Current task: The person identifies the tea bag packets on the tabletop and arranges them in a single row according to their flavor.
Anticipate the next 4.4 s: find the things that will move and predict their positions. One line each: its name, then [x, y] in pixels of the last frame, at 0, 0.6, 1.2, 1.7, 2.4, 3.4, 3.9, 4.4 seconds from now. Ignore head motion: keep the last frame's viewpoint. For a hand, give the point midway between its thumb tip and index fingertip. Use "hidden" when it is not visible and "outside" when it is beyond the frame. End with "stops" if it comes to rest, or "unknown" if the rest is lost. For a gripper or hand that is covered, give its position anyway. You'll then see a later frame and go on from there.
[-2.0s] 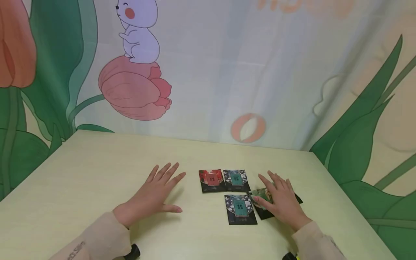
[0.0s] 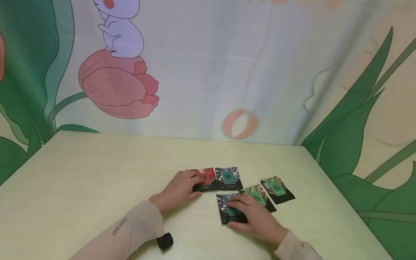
red and black tea packet: [203, 179] [203, 181] [199, 184] [194, 187] [184, 195] [169, 206] [162, 210] [156, 213]
left hand: [204, 184] [203, 184] [198, 187] [193, 190] [183, 198] [168, 209] [162, 215] [156, 216]

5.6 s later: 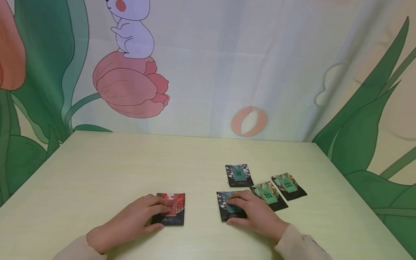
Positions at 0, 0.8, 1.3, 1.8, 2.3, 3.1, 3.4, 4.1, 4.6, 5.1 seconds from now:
teal floral tea packet: [232, 206] [217, 207] [206, 209] [200, 209] stops
right hand: [225, 204] [211, 205] [201, 207] [196, 208] [193, 207] [218, 179] [228, 173] [236, 175] [235, 176] [232, 177]

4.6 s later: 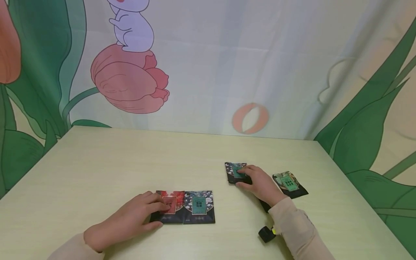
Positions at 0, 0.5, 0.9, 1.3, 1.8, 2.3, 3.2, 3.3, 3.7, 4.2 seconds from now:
teal floral tea packet: [238, 173] [235, 174] [231, 177] [229, 179] [229, 184] [229, 190] [229, 200] [230, 202] [229, 205] [228, 205]
right hand: [235, 174] [232, 175] [229, 177] [227, 180] [226, 186] [227, 192] [227, 202] [227, 203] stops

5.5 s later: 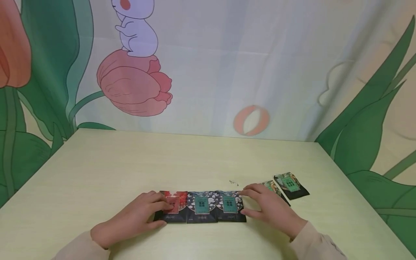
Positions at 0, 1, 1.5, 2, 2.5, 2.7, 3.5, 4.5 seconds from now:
green and black tea packet: [271, 195] [270, 195] [269, 196] [269, 196] [268, 198] [267, 199] [263, 204] [258, 206]
right hand: [237, 196] [258, 195] [259, 193] [257, 193] [255, 194] [255, 195] [251, 199] [246, 202]

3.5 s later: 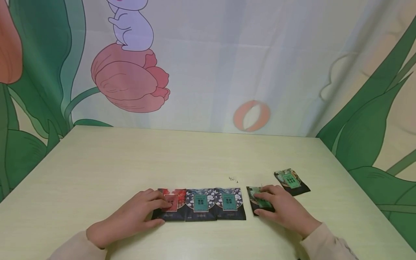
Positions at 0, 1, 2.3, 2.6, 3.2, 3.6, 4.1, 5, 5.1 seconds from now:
right hand: [251, 197] [245, 199] [251, 192] [259, 186] [272, 179] [278, 177] [279, 178] stops

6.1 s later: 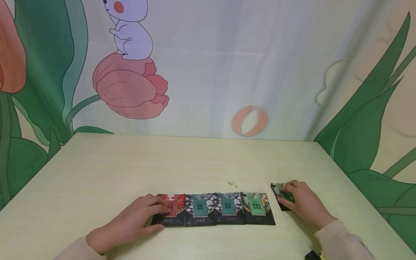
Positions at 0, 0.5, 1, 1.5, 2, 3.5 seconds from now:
green and black tea packet: [288, 196] [286, 200] [285, 205] [284, 207] stops
right hand: [273, 191] [272, 194] [271, 199] [270, 201] stops

